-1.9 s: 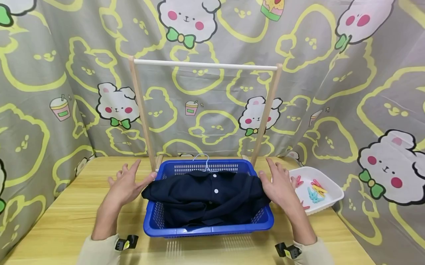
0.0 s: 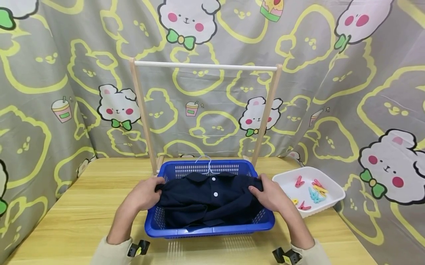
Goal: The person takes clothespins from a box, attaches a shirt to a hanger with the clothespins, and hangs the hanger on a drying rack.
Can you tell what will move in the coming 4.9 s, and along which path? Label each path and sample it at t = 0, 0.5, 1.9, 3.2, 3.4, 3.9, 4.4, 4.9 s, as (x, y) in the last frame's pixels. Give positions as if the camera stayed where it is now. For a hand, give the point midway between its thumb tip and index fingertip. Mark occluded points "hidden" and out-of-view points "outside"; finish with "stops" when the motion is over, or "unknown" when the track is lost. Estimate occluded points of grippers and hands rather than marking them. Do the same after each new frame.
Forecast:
navy collared shirt: (209, 199) (208, 199) (212, 188) (213, 184) (213, 185) (215, 185) stops
light blue hanger: (210, 170) (210, 169) (214, 144) (215, 139) (214, 140) (217, 140) (220, 139) (221, 140)
left hand: (163, 190) (162, 188) (160, 170) (161, 158) (162, 162) (165, 168) (165, 167) (167, 173)
right hand: (255, 186) (254, 183) (259, 168) (263, 162) (263, 162) (266, 163) stops

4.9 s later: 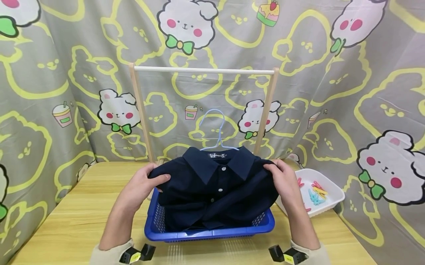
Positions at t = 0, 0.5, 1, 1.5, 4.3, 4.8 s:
turquoise clothespin: hidden hidden hidden (285, 197) (282, 194) (284, 184)
left hand: (166, 176) (163, 178) (162, 180) (160, 179) stops
right hand: (266, 165) (265, 166) (267, 162) (278, 159) (289, 198) (290, 191)

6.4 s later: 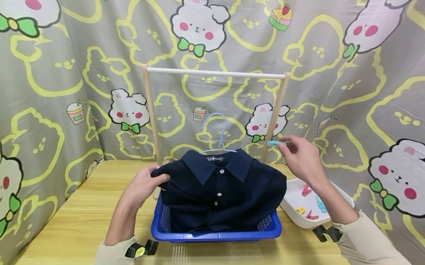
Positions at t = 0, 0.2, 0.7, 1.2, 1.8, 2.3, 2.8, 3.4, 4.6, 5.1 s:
turquoise clothespin: (274, 144) (269, 141) (257, 136) (240, 136) (217, 143) (197, 150) (185, 157) stops
right hand: (281, 142) (277, 139) (264, 134) (246, 135) (222, 142) (200, 150) (186, 157) (189, 160) stops

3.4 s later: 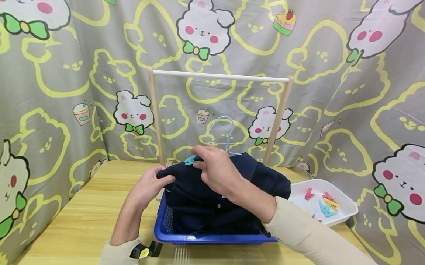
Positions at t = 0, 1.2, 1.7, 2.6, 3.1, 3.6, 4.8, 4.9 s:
turquoise clothespin: (191, 160) (189, 161) (189, 160) (189, 158) (187, 157) (186, 157) (182, 157) (182, 158)
right hand: (193, 161) (196, 163) (194, 162) (183, 156) (187, 154) (198, 151) (244, 143) (248, 141)

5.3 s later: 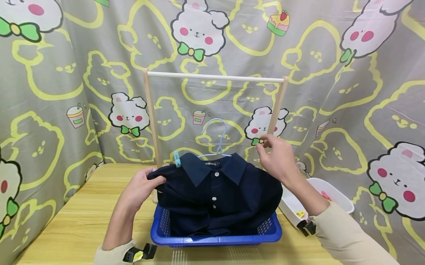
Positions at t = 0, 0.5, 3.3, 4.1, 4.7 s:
right hand: (259, 142) (280, 153) unknown

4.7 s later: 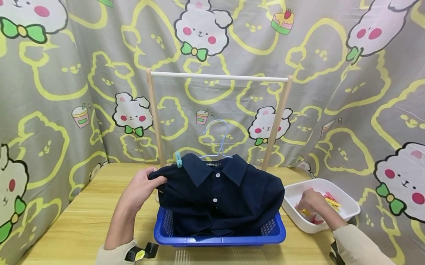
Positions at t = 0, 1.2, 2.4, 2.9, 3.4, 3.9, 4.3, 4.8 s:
yellow clothespin: hidden hidden (297, 184) (293, 169) (286, 165) (277, 158) (269, 153) (261, 154)

